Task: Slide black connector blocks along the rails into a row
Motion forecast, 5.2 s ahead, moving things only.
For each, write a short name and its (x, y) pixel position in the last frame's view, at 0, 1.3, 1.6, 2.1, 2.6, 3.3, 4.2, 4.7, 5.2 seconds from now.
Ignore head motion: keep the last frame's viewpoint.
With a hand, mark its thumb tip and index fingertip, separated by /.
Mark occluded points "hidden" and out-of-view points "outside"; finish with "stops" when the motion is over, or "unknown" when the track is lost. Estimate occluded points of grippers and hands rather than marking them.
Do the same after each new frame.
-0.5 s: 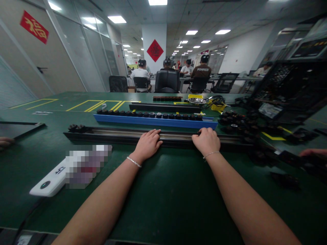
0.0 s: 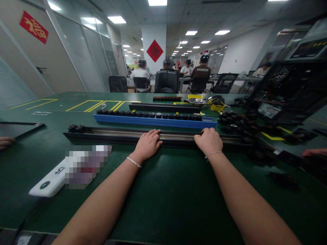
black connector block: (202, 133) (207, 133) (208, 133) (208, 133) (209, 134) (213, 135) (218, 136) (221, 136) (223, 136)
right hand: (199, 135)/(202, 134) (203, 134)/(211, 135) (203, 135)/(213, 135) (203, 135)/(212, 135) (205, 135)/(210, 134) (208, 135)/(213, 136) (212, 136)/(218, 137) (216, 137)/(222, 136) (218, 137)/(224, 136)

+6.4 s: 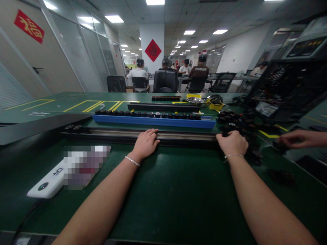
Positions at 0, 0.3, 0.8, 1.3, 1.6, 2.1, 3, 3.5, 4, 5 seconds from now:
black connector block: (225, 134) (227, 134) (229, 134) (231, 135) (233, 135) (236, 135) (240, 135) (243, 135) (247, 136) (253, 137)
right hand: (220, 135)/(226, 134) (221, 135)/(228, 135) (223, 135)/(230, 135) (225, 135)/(233, 135) (226, 135)/(234, 135) (229, 135)/(237, 135) (234, 136)/(242, 136) (237, 136)/(244, 136) (240, 136)/(248, 135) (245, 137)/(253, 136)

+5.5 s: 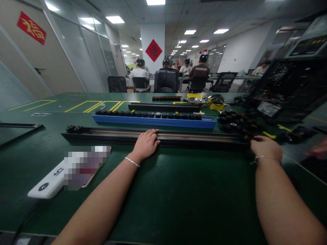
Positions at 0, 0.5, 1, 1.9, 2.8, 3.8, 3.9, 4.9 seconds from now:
black connector block: (79, 129) (79, 129) (79, 129) (79, 130) (81, 129) (85, 130) (85, 130) (91, 129)
left hand: (159, 141)/(158, 141) (159, 141)/(158, 141) (156, 138)/(155, 135) (87, 130)/(73, 131) (89, 130)/(78, 132) (91, 131)/(83, 132) (91, 131)/(83, 132) (97, 131)/(87, 131)
right hand: (252, 141)/(253, 139) (257, 150)/(254, 144) (210, 134)/(207, 131) (211, 137)/(205, 133) stops

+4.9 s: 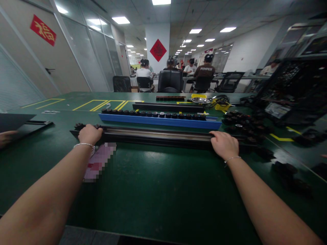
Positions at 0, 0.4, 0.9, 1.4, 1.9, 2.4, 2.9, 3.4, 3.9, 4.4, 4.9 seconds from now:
black connector block: (98, 127) (99, 127) (101, 127) (102, 127) (104, 127) (105, 127) (106, 128) (109, 128) (113, 128) (114, 128) (117, 128)
left hand: (103, 129)/(94, 129) (103, 130)/(93, 129) (105, 130)/(97, 130) (106, 130)/(99, 130) (108, 130)/(99, 130) (109, 131)/(101, 130) (110, 130)/(103, 131) (113, 131)/(107, 131) (116, 131)/(109, 131) (118, 131)/(111, 131) (119, 131)/(112, 131)

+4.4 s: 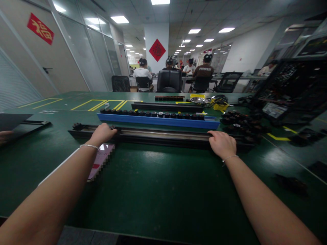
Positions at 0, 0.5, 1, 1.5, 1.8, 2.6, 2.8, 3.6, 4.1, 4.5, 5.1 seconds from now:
black connector block: (113, 128) (115, 128) (118, 128) (120, 129) (121, 129) (123, 129) (123, 129) (126, 129) (127, 129) (128, 129) (131, 130)
left hand: (116, 130)/(110, 131) (118, 131)/(111, 131) (123, 130)/(112, 128) (122, 130)/(114, 129) (123, 130)/(115, 129) (125, 131)/(117, 130) (125, 131)/(117, 129) (128, 131)/(120, 129) (130, 131)/(122, 129) (131, 131)/(123, 129) (132, 131)/(125, 130)

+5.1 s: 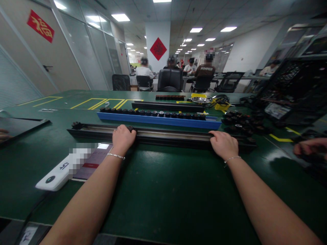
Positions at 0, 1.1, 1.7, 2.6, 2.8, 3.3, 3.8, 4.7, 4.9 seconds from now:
black connector block: (131, 129) (134, 129) (136, 129) (139, 130) (140, 130) (141, 130) (142, 130) (146, 130) (147, 131)
left hand: (132, 131)/(125, 129) (137, 131)/(130, 130) (139, 131)/(132, 131) (142, 131)/(136, 131) (143, 131)/(137, 131) (144, 132)/(139, 132) (145, 132)/(140, 132) (147, 133)/(143, 132) (149, 133)/(144, 133)

